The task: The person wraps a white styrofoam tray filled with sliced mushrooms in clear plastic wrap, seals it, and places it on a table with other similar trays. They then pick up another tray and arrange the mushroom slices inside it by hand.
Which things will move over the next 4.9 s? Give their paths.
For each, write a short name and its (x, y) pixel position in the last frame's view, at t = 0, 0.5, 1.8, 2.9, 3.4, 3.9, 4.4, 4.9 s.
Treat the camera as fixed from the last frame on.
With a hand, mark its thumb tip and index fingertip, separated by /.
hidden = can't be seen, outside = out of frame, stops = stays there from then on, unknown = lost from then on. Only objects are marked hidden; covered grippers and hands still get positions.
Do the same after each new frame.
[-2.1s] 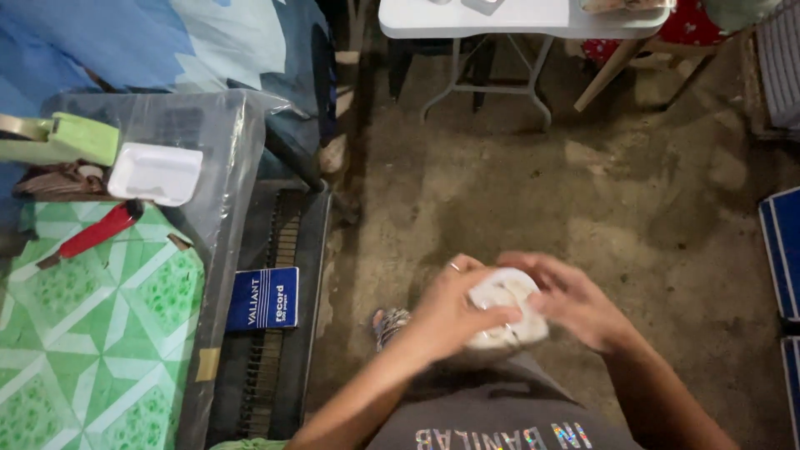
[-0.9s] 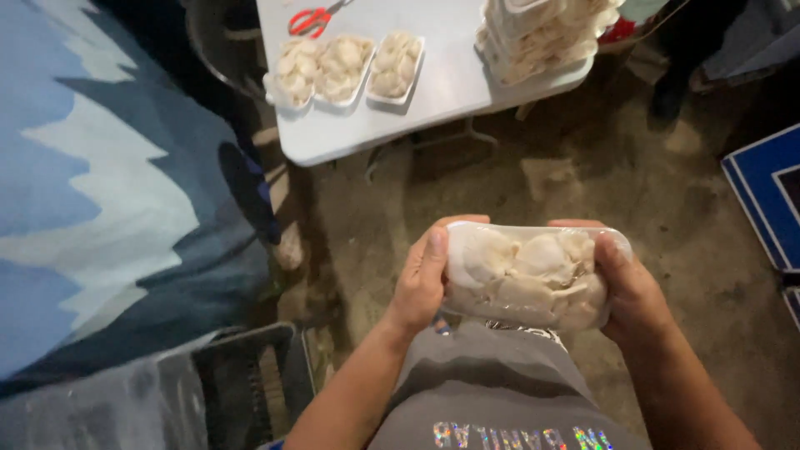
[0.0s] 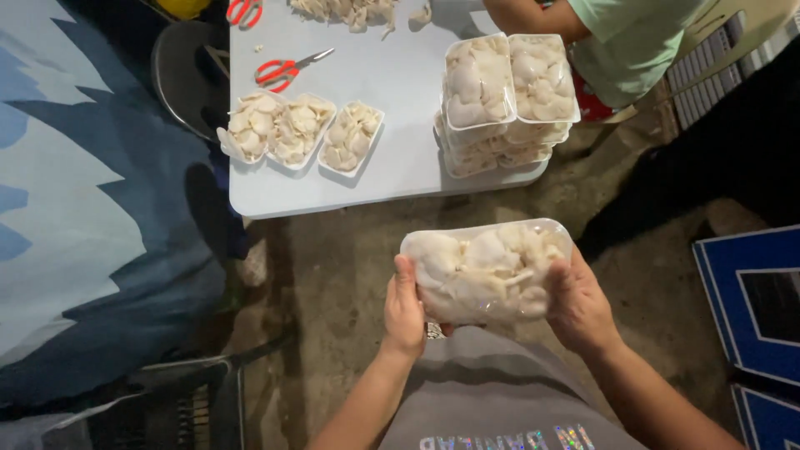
plastic-wrapped white tray of mushrooms: (485, 271) (474, 269) (453, 310) (449, 310) (462, 245) (463, 271) (462, 293) (481, 193)
left hand: (397, 257)/(450, 270) (414, 252)/(440, 263) (423, 286)/(427, 297) (417, 287)/(422, 303) (413, 218)/(423, 228) (400, 236)/(430, 249) (410, 254)/(419, 266) (434, 208)/(453, 192)
right hand: (564, 258)/(544, 225) (518, 235)/(508, 242) (473, 292)/(485, 294) (471, 291)/(473, 296) (488, 234)/(499, 231) (491, 255)/(501, 242) (512, 257)/(509, 261) (531, 223)/(518, 211)

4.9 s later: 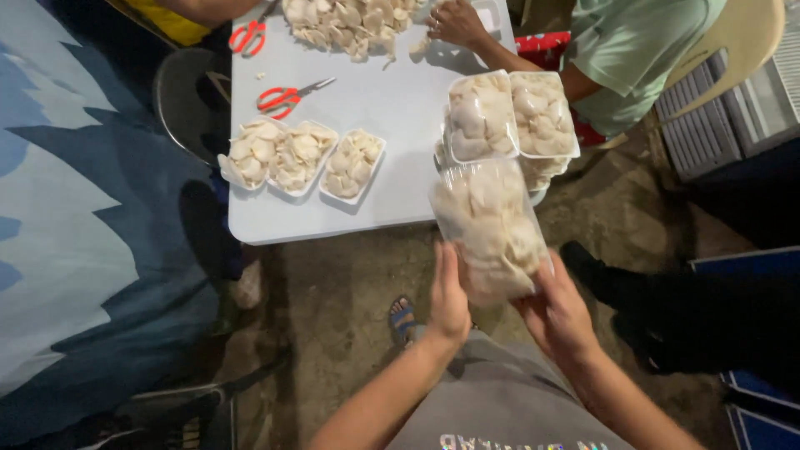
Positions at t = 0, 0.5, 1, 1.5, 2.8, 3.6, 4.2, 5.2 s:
plastic-wrapped white tray of mushrooms: (490, 230) (541, 148) (522, 184) (512, 258) (356, 173) (419, 206) (434, 184) (398, 164)
left hand: (443, 247)/(460, 227) (404, 115)/(437, 78) (427, 177)/(447, 155) (439, 232)/(471, 241) (331, 152)/(323, 152) (403, 190)/(389, 184) (358, 147)/(389, 150) (323, 137)/(356, 144)
right hand: (540, 262)/(526, 248) (634, 139)/(628, 98) (608, 167)/(573, 137) (576, 219)/(550, 241) (604, 163)/(605, 157) (499, 229)/(484, 216) (502, 156)/(477, 149) (456, 133)/(448, 154)

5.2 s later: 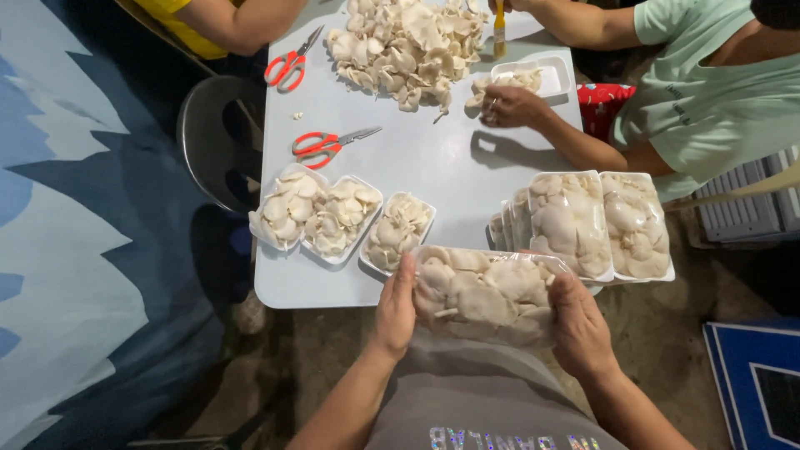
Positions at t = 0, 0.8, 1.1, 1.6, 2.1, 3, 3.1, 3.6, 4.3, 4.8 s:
plastic-wrapped white tray of mushrooms: (486, 296) (472, 285) (470, 285) (464, 277) (505, 292) (467, 286) (472, 281) (503, 268) (457, 250) (466, 256)
left hand: (401, 259)/(426, 250) (385, 266)/(414, 254) (380, 268)/(408, 253) (372, 277)/(390, 264) (420, 307)/(444, 287) (407, 235)/(428, 226) (411, 234)/(425, 228) (417, 243)/(434, 240) (459, 255)/(417, 250) (477, 266)/(436, 239)
right hand: (565, 277)/(545, 289) (548, 296)/(533, 294) (554, 294)/(545, 287) (549, 298)/(547, 273) (580, 285)/(555, 263) (491, 322)/(484, 292) (501, 316)/(492, 291) (582, 264)/(546, 238) (508, 280)/(503, 255) (518, 332)/(523, 315)

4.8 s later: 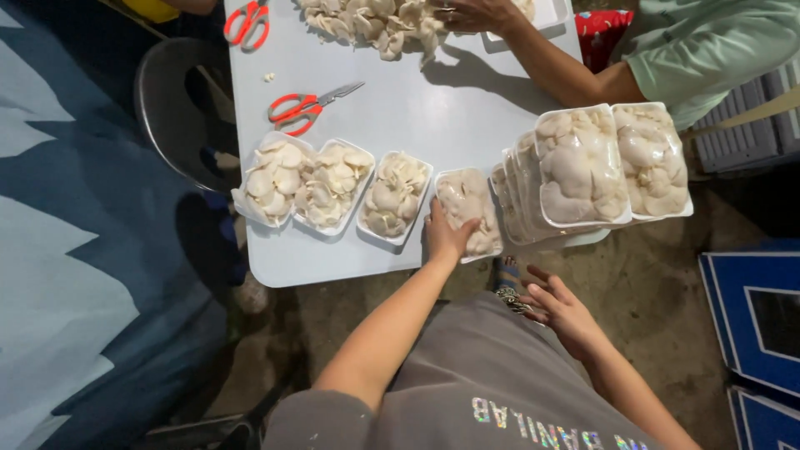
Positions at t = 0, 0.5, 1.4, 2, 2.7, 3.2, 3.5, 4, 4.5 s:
unwrapped white tray of mushrooms: (395, 196) (395, 196) (394, 211) (388, 214) (388, 237) (380, 248) (368, 249) (364, 298) outside
left hand: (481, 223)/(435, 199) (467, 233)/(444, 218) (387, 246)/(376, 232) (385, 253)/(375, 231) (392, 247)/(378, 241) (376, 254)/(377, 261) (336, 249)/(341, 253) (278, 324)/(267, 306) outside/(326, 380)
right hand: (530, 287)/(532, 268) (503, 277)/(499, 266) (411, 254)/(429, 224) (425, 250)/(432, 220) (472, 267)/(469, 218) (475, 274)/(467, 235) (464, 274)/(451, 243) (460, 291)/(445, 257) (493, 405)/(455, 365)

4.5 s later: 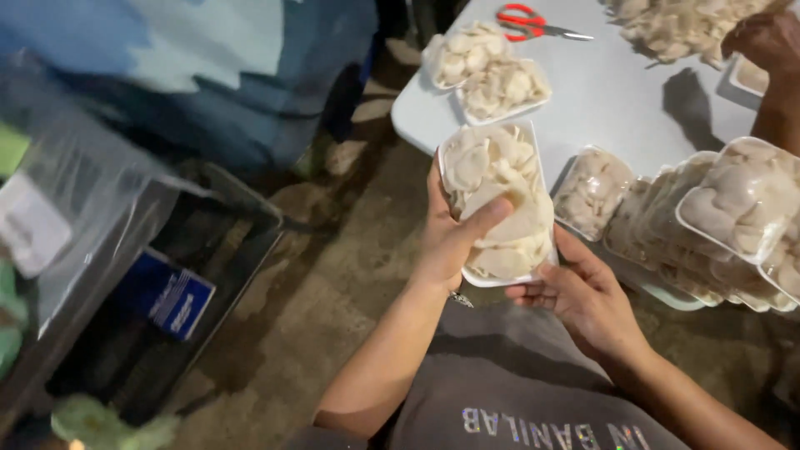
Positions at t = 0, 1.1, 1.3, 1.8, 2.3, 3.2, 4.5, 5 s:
unwrapped white tray of mushrooms: (498, 202) outside outside outside outside outside outside outside
left hand: (503, 205)/(447, 148) outside/(144, 417) outside outside outside outside outside outside
right hand: (542, 267)/(533, 227) outside outside outside outside outside outside outside

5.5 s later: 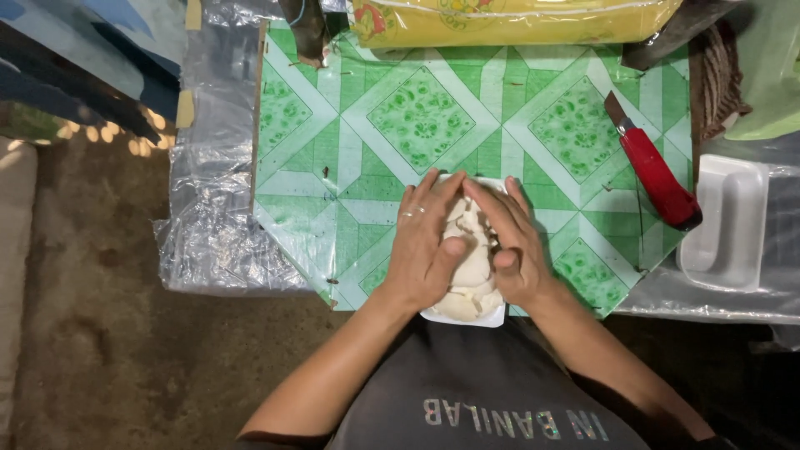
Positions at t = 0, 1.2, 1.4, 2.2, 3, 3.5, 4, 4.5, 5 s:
unwrapped white tray of mushrooms: (464, 250) (482, 255) (494, 253) (493, 252) (499, 255) (491, 251) (492, 248) (496, 248) (500, 246)
left hand: (461, 242)/(458, 172) (417, 241)/(449, 187) (425, 236)/(460, 186) (411, 230)/(447, 191) (412, 264)/(442, 220) (477, 316)/(455, 247) (497, 322)/(459, 239) (492, 256)/(489, 167) (503, 253)/(493, 175)
right hand: (513, 270)/(468, 180) (549, 203)/(512, 171) (566, 189)/(521, 166) (525, 177)/(522, 177) (548, 256)/(555, 212) (483, 264)/(482, 220) (483, 269)/(482, 228) (556, 243)/(521, 167) (566, 240)/(520, 163)

